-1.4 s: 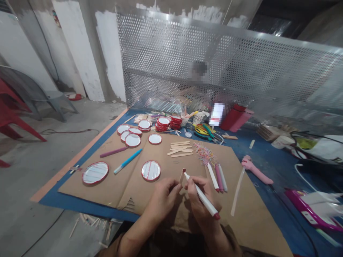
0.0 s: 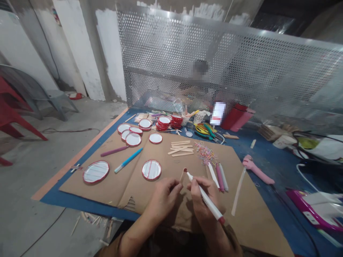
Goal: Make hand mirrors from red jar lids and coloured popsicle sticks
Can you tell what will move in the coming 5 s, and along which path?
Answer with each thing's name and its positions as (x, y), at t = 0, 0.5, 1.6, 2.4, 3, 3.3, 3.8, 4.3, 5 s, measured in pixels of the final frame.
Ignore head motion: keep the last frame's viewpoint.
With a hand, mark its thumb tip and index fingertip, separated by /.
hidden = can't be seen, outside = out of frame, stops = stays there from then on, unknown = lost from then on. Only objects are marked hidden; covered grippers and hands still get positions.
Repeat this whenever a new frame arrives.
popsicle stick with red tip: (182, 178) (182, 178) (181, 177) (182, 178) (182, 178) (181, 176) (175, 175) stops
white marker with red end: (206, 198) (203, 197) (205, 196) (204, 195) (213, 199) (216, 203) (207, 196) (201, 186) (201, 180)
left hand: (180, 184)/(180, 193) (180, 183)/(181, 193) (180, 183)/(180, 192) (181, 184)/(180, 192) (181, 184)/(179, 193) (179, 183)/(178, 190) (174, 180)/(172, 188) (175, 181)/(170, 191) (175, 182)/(172, 192)
right hand: (191, 182)/(191, 180) (190, 183)/(189, 180) (192, 181)/(192, 179) (191, 181)/(191, 178) (199, 181)/(198, 178) (200, 189)/(197, 184) (195, 182)/(193, 179) (191, 179)/(185, 177) (188, 169)/(184, 170)

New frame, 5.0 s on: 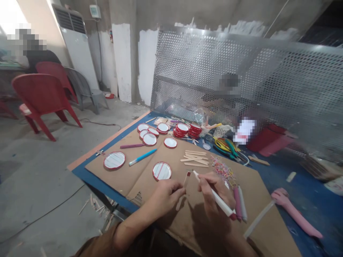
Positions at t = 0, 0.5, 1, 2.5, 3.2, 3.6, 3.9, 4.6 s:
white marker with red end: (214, 195) (218, 206) (211, 202) stops
right hand: (201, 180)/(196, 180) (204, 186)/(199, 185) (198, 186)/(194, 183) stops

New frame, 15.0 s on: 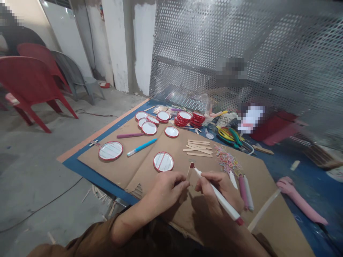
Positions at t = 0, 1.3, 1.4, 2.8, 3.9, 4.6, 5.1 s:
popsicle stick with red tip: (189, 174) (188, 174) (189, 174) (185, 168) (197, 179) (198, 189) (198, 189)
white marker with red end: (219, 196) (225, 199) (225, 193) (230, 190) stops
grey marker: (249, 193) (249, 193) (249, 193) hidden (278, 212) (231, 230) (226, 231)
left hand: (186, 182)/(182, 192) (186, 181)/(182, 192) (186, 182)/(183, 193) (191, 177)/(183, 185) (186, 181)/(189, 189) (191, 200)/(184, 204) (192, 201)/(183, 205)
right hand: (202, 179)/(202, 178) (207, 178)/(205, 178) (207, 175)/(205, 169) (232, 186)/(223, 176) (269, 194)/(264, 188) (223, 201)/(223, 201) (216, 200)/(212, 197)

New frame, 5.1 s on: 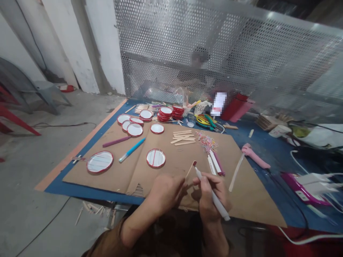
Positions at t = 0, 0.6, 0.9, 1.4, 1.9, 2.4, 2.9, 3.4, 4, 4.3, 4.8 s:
popsicle stick with red tip: (189, 172) (190, 172) (189, 173) (189, 172) (188, 173) (189, 173) (187, 170) stops
grey marker: (213, 196) (212, 194) (212, 194) (211, 194) (211, 194) (211, 193) (215, 193) (230, 182) (207, 189) stops
right hand: (203, 177)/(200, 175) (203, 176)/(200, 175) (202, 175)/(200, 175) (202, 176)/(198, 176) (200, 175)/(198, 176) (200, 175)/(198, 176) (205, 173)/(203, 176) (213, 164)/(211, 166) (196, 176)/(194, 172) stops

